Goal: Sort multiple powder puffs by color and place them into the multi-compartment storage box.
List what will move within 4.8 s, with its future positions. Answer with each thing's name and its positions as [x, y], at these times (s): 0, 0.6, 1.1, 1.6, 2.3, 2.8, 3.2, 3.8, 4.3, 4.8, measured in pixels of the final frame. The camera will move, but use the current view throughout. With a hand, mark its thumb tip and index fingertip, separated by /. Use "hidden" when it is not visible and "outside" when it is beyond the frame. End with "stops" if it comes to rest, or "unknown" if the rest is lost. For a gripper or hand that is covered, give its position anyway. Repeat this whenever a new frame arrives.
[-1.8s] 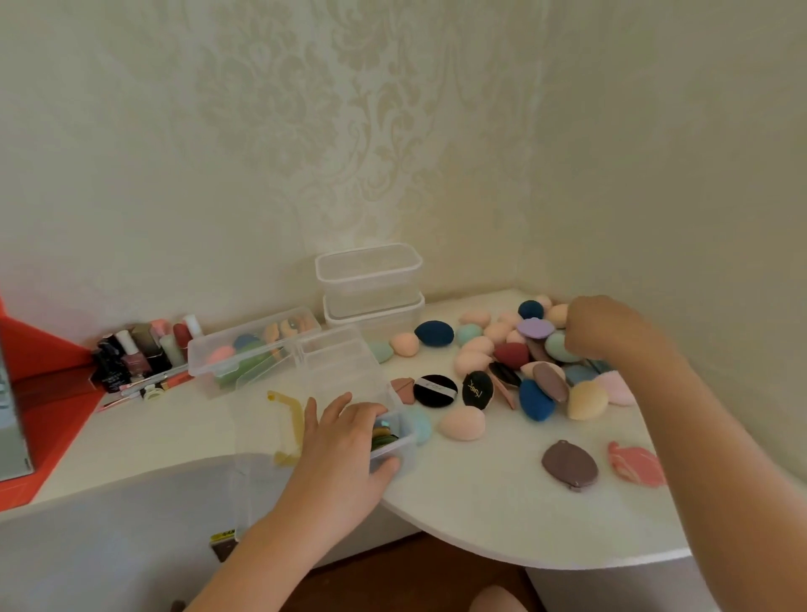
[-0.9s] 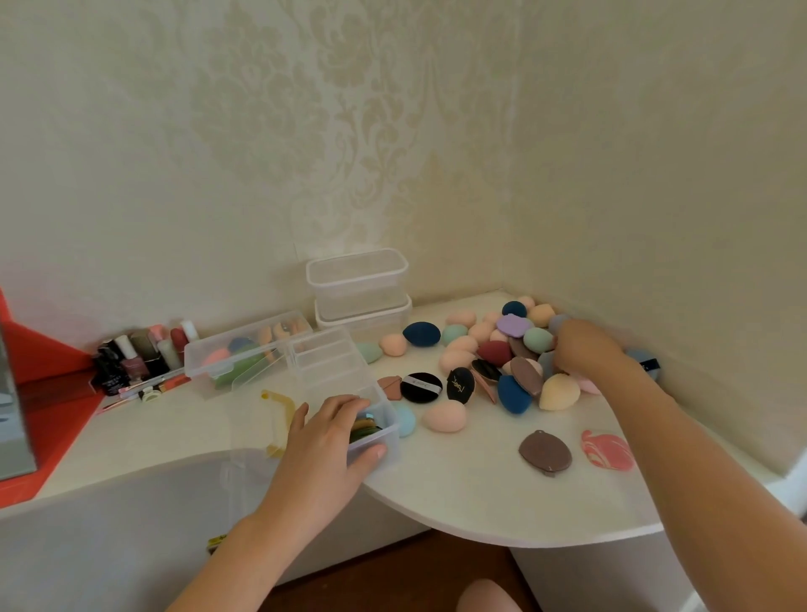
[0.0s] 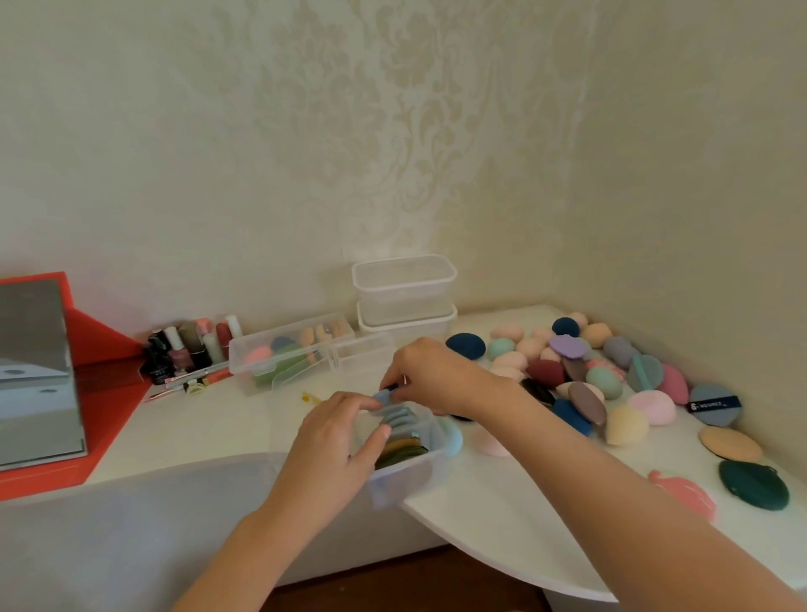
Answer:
light blue round puff: [385, 397] [397, 411] [397, 411] [397, 411] [397, 411] [397, 411] [397, 411] hidden hidden hidden
light blue round puff: [644, 372] [644, 372] [630, 355] [620, 343] [388, 372] [394, 406] [400, 410] hidden hidden hidden
lavender round puff: [569, 346] [569, 346] [569, 346] [569, 346] [569, 346] [569, 346] [569, 346] [563, 345] [564, 347] [431, 356]
left hand: [396, 422]/[390, 401] [406, 411]/[400, 389] [417, 410]/[409, 388] [416, 414]/[404, 392] [416, 410]/[397, 395] [419, 418]/[399, 393] [420, 419]/[402, 402] [426, 410]/[422, 384] stops
right hand: [391, 389]/[380, 388] [460, 345]/[456, 352] [641, 353]/[647, 369] [633, 324]/[624, 317] [388, 370]/[418, 383] [410, 394]/[418, 411] [419, 372]/[406, 381] [562, 344]/[579, 345] [575, 347]/[569, 338] [439, 352]/[435, 344]

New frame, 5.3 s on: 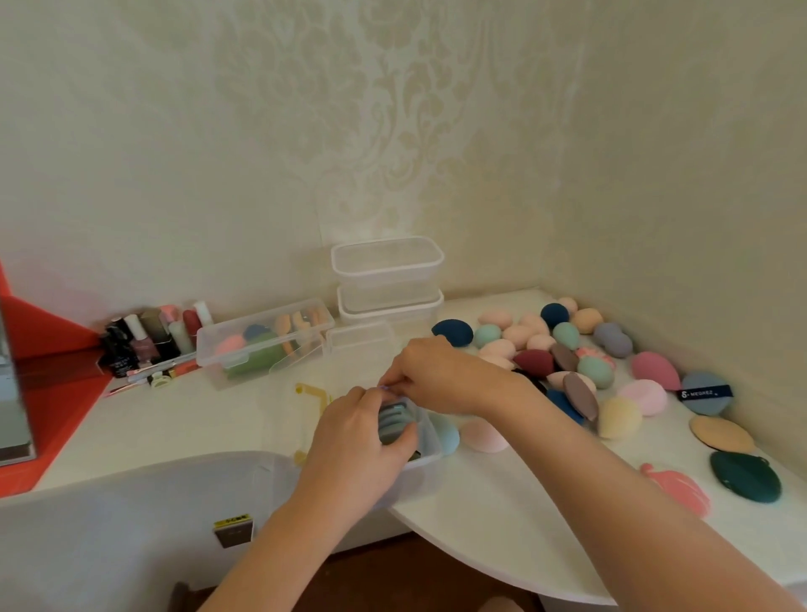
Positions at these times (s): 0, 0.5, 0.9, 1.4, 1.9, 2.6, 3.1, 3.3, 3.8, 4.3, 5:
dark green puff: [745, 476] [745, 476] [745, 476] hidden hidden [508, 326] [394, 343] [387, 356] [381, 358] [390, 353] [389, 382]
left hand: [417, 416]/[401, 385] [421, 418]/[397, 386] [424, 420]/[388, 382] [420, 421]/[400, 376] [392, 390]/[403, 392] [390, 380]/[389, 383] [385, 386]/[386, 386] [389, 385]/[383, 404] [392, 393]/[397, 399] [392, 393]/[404, 393] [391, 396]/[392, 403]
right hand: [389, 382]/[378, 400] [391, 374]/[384, 381] [402, 366]/[402, 383] [528, 390]/[547, 400] [731, 448]/[739, 433] [514, 314]/[521, 331] [398, 322]/[390, 324] [391, 336]/[382, 337] [391, 348]/[374, 343] [393, 354]/[383, 341] [394, 378]/[389, 377]

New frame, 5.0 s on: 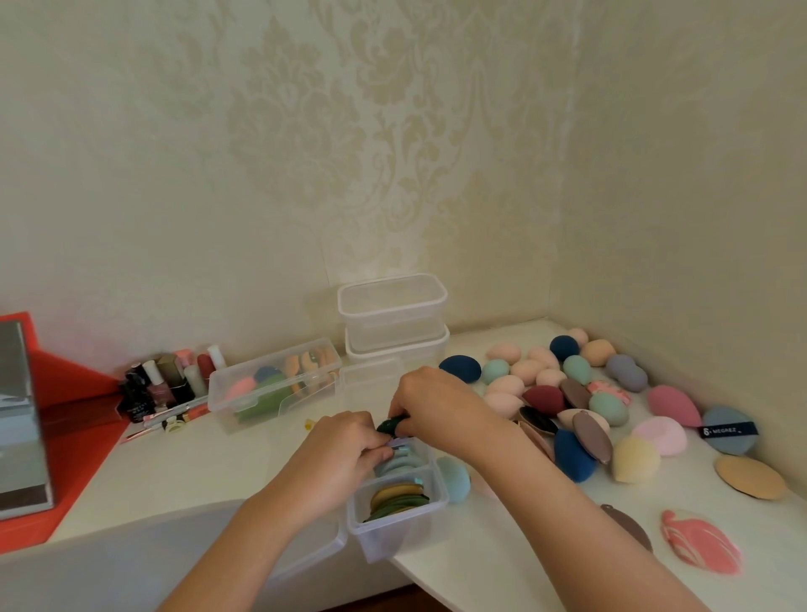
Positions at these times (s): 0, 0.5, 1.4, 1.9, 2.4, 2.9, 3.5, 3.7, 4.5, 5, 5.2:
mauve-brown puff: [575, 392] [575, 392] [575, 392] [574, 389] [435, 356] [381, 407] [397, 421] stops
dusty pink puff: [536, 438] [536, 438] [536, 438] [536, 438] [536, 438] [536, 438] [536, 438] [536, 438] [537, 460] [520, 443] [508, 421]
black puff with white ribbon: [474, 435] [474, 435] [474, 435] [474, 435] [474, 435] [474, 435] [474, 435] [474, 435] [474, 435] [478, 380] [477, 377]
black puff with gold logo: [507, 437] [507, 437] [507, 437] [507, 437] [507, 437] [507, 437] [507, 437] [501, 441] [503, 443] [449, 444] [449, 444]
left hand: [394, 440]/[397, 446] [397, 443]/[399, 437] [397, 446]/[412, 424] [396, 439]/[411, 412] [395, 473]/[388, 467] [379, 407]/[379, 408] [384, 407]/[394, 409] [383, 407]/[394, 409] [380, 410]/[388, 416] [383, 413]/[389, 412] [387, 415]/[390, 421]
right hand: [398, 420]/[393, 419] [385, 408]/[383, 404] [571, 355]/[580, 366] [569, 390]/[576, 379] [444, 360]/[441, 348] [388, 402]/[380, 406] [465, 371]/[466, 372] [509, 437]/[523, 404] [524, 460]/[504, 428] [499, 444]/[506, 417] [486, 417]/[491, 391]

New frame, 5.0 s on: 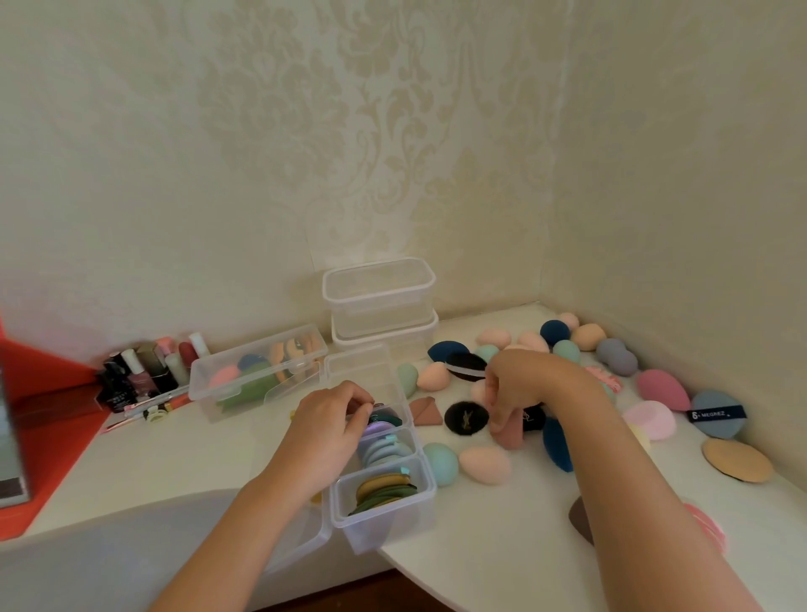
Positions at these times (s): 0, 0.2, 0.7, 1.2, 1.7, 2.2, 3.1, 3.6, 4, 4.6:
dusty pink puff: [508, 429] [496, 407] [377, 388] [384, 404] [387, 404] [388, 408] hidden hidden hidden hidden
dusty pink puff: [425, 411] [425, 411] [424, 409] [423, 406] [422, 403] [421, 403] [378, 397] [389, 410] [395, 410] hidden
left hand: [369, 400]/[375, 399] [372, 403]/[376, 408] [372, 403]/[376, 408] [376, 407]/[379, 411] [375, 408]/[382, 410] [375, 408]/[385, 406] [377, 402]/[388, 394] [380, 403]/[390, 399] [379, 406]/[391, 401] [379, 400]/[400, 390]
right hand: [488, 431]/[494, 403] [473, 403]/[479, 377] [375, 381]/[371, 379] [381, 382]/[379, 389] [429, 394]/[410, 395] [427, 402]/[426, 393] [375, 388]/[376, 383] [387, 391]/[402, 408] [395, 377]/[392, 383] [589, 400]/[547, 385]

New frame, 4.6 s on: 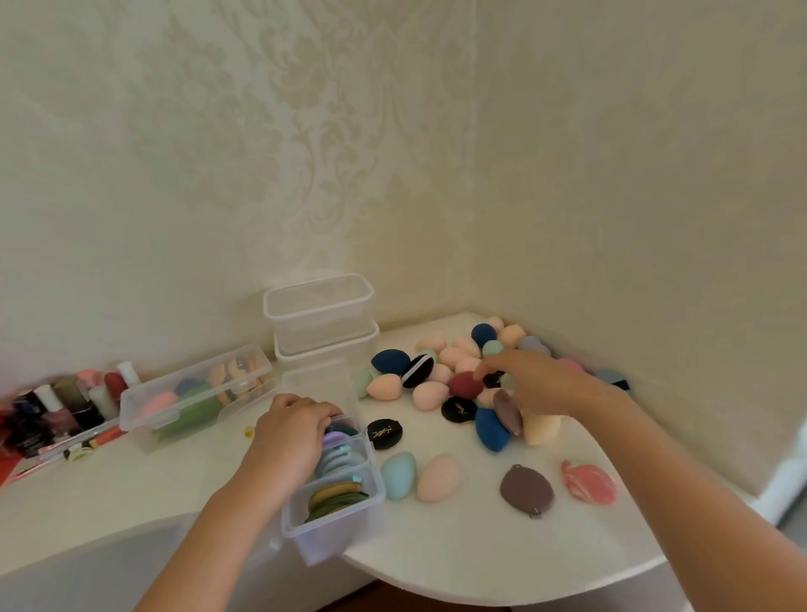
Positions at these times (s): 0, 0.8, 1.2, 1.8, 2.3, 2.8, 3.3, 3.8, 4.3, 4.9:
mauve-brown puff: [508, 411] [323, 382] [334, 408] [331, 416] [339, 413] [344, 410] [346, 413] hidden hidden hidden
mauve-brown puff: [527, 490] hidden hidden hidden [527, 489] [486, 407] [325, 385] [337, 408] [346, 405] [346, 405]
clear multi-compartment storage box: [328, 450] [331, 455] [329, 457] [328, 458] [329, 461] [347, 458] stops
left hand: [325, 407]/[345, 396] [324, 407]/[334, 416] [326, 401]/[342, 402] [326, 403]/[330, 398] [326, 406]/[333, 396] [331, 406]/[329, 394] [330, 409]/[331, 400] [339, 405]/[333, 380] [338, 405]/[341, 381] [336, 407]/[339, 384]
right hand: [509, 387]/[475, 378] [338, 375]/[333, 377] [349, 398]/[350, 407] [342, 401]/[350, 418] [527, 495]/[507, 456] [487, 389]/[481, 392] [337, 366]/[324, 368] [345, 383]/[327, 386] [415, 345]/[408, 349] [507, 369]/[524, 368]

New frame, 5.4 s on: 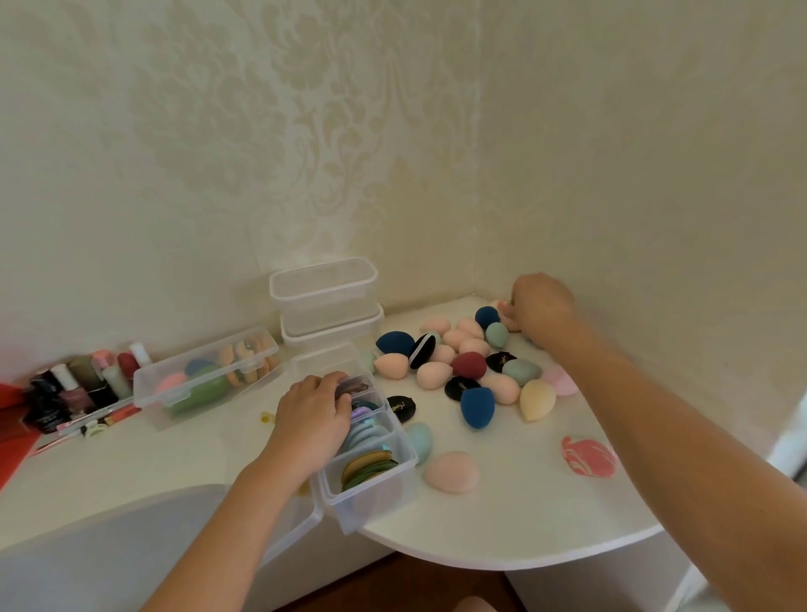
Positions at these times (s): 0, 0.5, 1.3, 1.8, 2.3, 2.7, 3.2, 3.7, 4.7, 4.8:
pink marbled puff: [507, 310] [335, 357] [346, 374] [346, 374] [346, 374] [346, 374] hidden hidden hidden hidden
pink marbled puff: [589, 457] hidden hidden [590, 456] [535, 398] [368, 344] [347, 357] [342, 365] [342, 373] [346, 377]
left hand: [343, 384]/[345, 363] [346, 384]/[344, 366] [354, 378]/[349, 367] [355, 380]/[353, 369] [356, 382]/[350, 372] [358, 382]/[352, 374] [362, 379]/[362, 371] [357, 377]/[349, 377] stops
right hand: [511, 303]/[525, 315] [339, 338]/[337, 343] [378, 346]/[381, 349] [592, 470]/[580, 430] [540, 425]/[532, 385] [372, 345]/[395, 347] [350, 358]/[353, 354] [334, 375]/[348, 368] [353, 352]/[355, 354] [353, 357]/[356, 348]

